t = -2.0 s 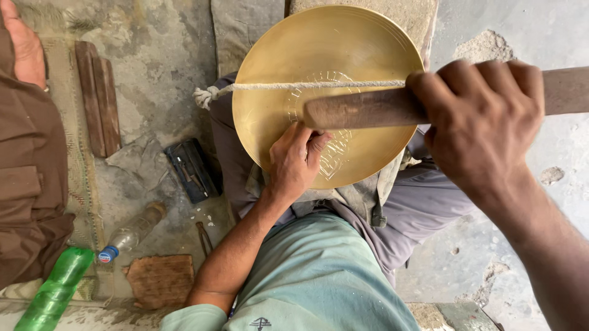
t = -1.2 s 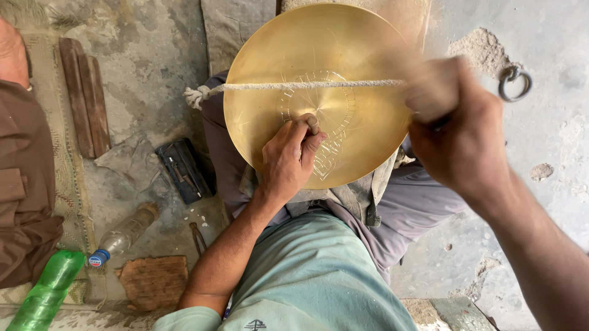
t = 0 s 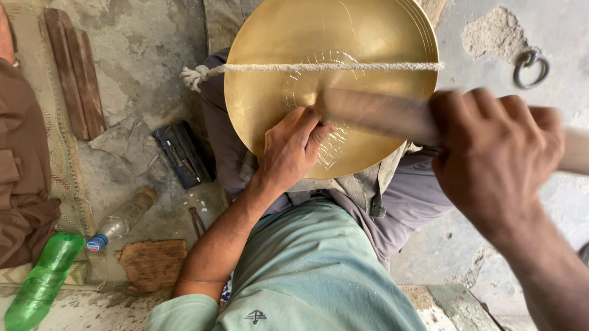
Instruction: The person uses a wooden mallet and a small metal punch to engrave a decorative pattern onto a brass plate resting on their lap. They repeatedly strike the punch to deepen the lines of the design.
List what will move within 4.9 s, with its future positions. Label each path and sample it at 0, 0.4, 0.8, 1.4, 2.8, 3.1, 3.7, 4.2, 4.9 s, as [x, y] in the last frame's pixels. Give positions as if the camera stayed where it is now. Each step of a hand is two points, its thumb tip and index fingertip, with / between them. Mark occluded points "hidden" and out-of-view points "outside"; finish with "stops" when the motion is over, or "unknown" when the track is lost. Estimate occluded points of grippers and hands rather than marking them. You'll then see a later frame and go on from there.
wooden mallet stick: [456, 127] [452, 132] [438, 129] [476, 134] [436, 108] [426, 99] [451, 101] [437, 112] [423, 101]
small metal punch: [322, 123] [324, 125] [327, 119] [301, 125] [308, 129] [305, 125] [310, 131] [311, 124] [316, 124]
left hand: [332, 126]/[326, 107] [333, 129]/[326, 115] [333, 130]/[328, 115] [322, 129]/[310, 124] [322, 131]/[312, 124] [322, 132]/[312, 125] [324, 132]/[315, 123] stops
right hand: [455, 122]/[451, 109] [461, 126]/[453, 115] [457, 139]/[454, 114] [453, 121]/[458, 116] [419, 101]/[412, 82] [428, 99]/[421, 75] [429, 99]/[429, 78] [440, 110]/[435, 90] [434, 110]/[435, 95]

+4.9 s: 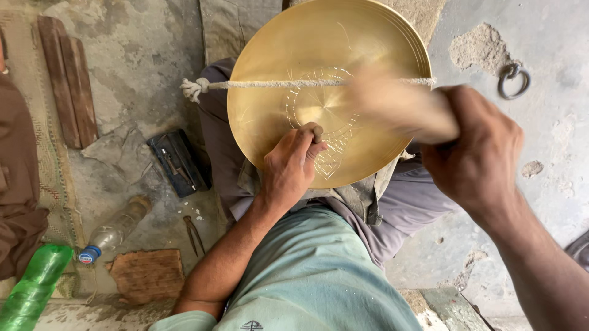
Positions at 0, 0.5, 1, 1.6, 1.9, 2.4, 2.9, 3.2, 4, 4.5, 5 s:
wooden mallet stick: [419, 112] [415, 113] [448, 130] [455, 97] [441, 132] [471, 90] [470, 93] [417, 113] [451, 144] [434, 135] [430, 134]
right hand: [429, 120]/[431, 107] [431, 127]/[436, 106] [427, 125]/[427, 105] [418, 130]/[428, 113] [431, 130]/[436, 104] [423, 125]/[433, 113] [420, 128]/[425, 117] [425, 127]/[433, 104] [449, 135]/[450, 126] [423, 133]/[431, 125] [422, 134]/[431, 124]

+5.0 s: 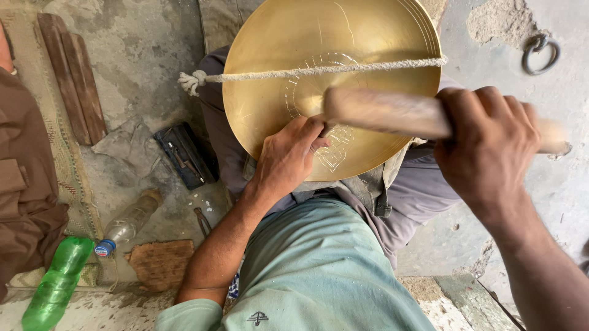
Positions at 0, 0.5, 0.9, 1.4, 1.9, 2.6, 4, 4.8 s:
wooden mallet stick: [442, 118] [441, 112] [426, 145] [466, 173] [443, 130] [389, 110] [381, 87] [399, 78]
small metal punch: [327, 128] [328, 127] [328, 128] [243, 135] [316, 112] [317, 121] [324, 110] [325, 110]
left hand: [325, 139]/[328, 121] [324, 139]/[327, 121] [318, 140]/[327, 124] [268, 140]/[254, 129] [329, 126]/[320, 111] [331, 125]/[319, 120] [330, 125]/[320, 111] [330, 127]/[322, 108]
right hand: [433, 119]/[442, 107] [436, 125]/[444, 114] [443, 148]/[443, 135] [426, 183]/[452, 172] [415, 183]/[460, 139] [420, 120]/[410, 77] [429, 116]/[434, 82] [428, 121]/[438, 84]

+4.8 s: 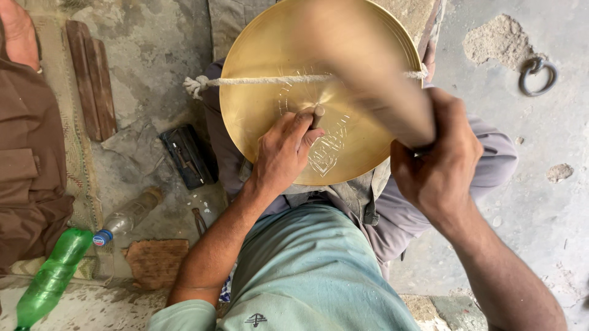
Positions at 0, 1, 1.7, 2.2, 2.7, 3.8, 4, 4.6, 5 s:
wooden mallet stick: [382, 87] [418, 100] [451, 105] [468, 96] [426, 139] [457, 121] [467, 121] [459, 135] [420, 145]
small metal punch: [317, 117] [315, 120] [319, 117] [322, 119] [321, 124] [331, 123] [333, 124] [336, 126] [337, 128]
left hand: [321, 133]/[314, 114] [318, 133]/[314, 108] [319, 132]/[320, 108] [320, 134]/[321, 112] [319, 135]/[325, 111] [319, 136]/[329, 113] [318, 137]/[327, 114] [319, 136]/[330, 117] [318, 134]/[332, 118]
right hand: [410, 129]/[416, 94] [443, 141]/[451, 93] [438, 140]/[443, 102] [433, 145]/[450, 111] [436, 144]/[440, 115] [427, 153]/[435, 125] [419, 156]/[428, 129] [414, 162]/[433, 130] [416, 170]/[434, 143]

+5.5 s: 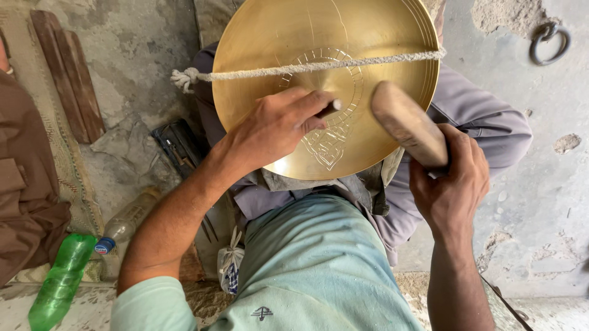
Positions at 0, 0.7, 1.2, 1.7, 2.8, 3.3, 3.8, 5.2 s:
wooden mallet stick: [419, 131] [427, 139] [425, 136] [479, 126] [422, 146] [439, 127] [430, 148] [414, 125]
small metal punch: [329, 109] [327, 121] [331, 119] [329, 121] [331, 121] [326, 118] [325, 121] [320, 126]
left hand: [326, 126]/[336, 103] [325, 133]/[333, 110] [324, 134]/[329, 113] [322, 134]/[329, 114] [318, 131]/[331, 112] [323, 132]/[330, 112] [322, 134]/[327, 112] [321, 139]/[322, 121]
right hand: [423, 154]/[440, 132] [428, 141]/[436, 121] [426, 143]/[441, 122] [431, 145]/[447, 126] [426, 162]/[435, 146] [428, 156]/[448, 133] [430, 160]/[443, 130] [428, 151]/[437, 122]

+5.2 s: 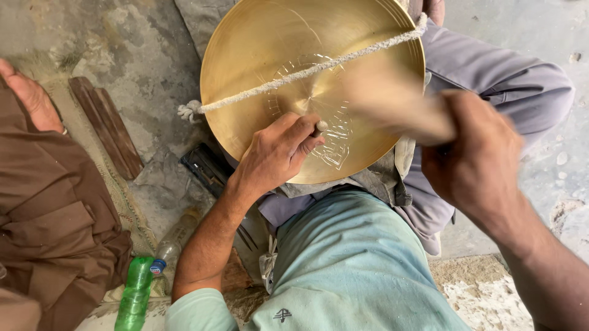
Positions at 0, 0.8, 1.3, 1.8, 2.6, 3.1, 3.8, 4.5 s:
wooden mallet stick: [414, 109] [513, 137] [501, 148] [499, 146] [486, 7] [478, 7] [475, 33] [523, 10]
small metal punch: [318, 129] [220, 173] [250, 190] [302, 122] [332, 93] [336, 92] [341, 94] [345, 94]
left hand: [322, 141]/[318, 123] [234, 172]/[216, 162] [263, 190]/[251, 178] [324, 128]/[308, 123] [347, 104]/[336, 93] [349, 105]/[335, 99] [351, 108]/[342, 92] [351, 110]/[343, 89]
right hand: [435, 132]/[437, 101] [472, 146]/[486, 142] [468, 149]/[484, 143] [469, 150]/[482, 144] [495, 73]/outside [509, 61]/[498, 3] [504, 69]/[493, 12] [498, 71]/[495, 26]

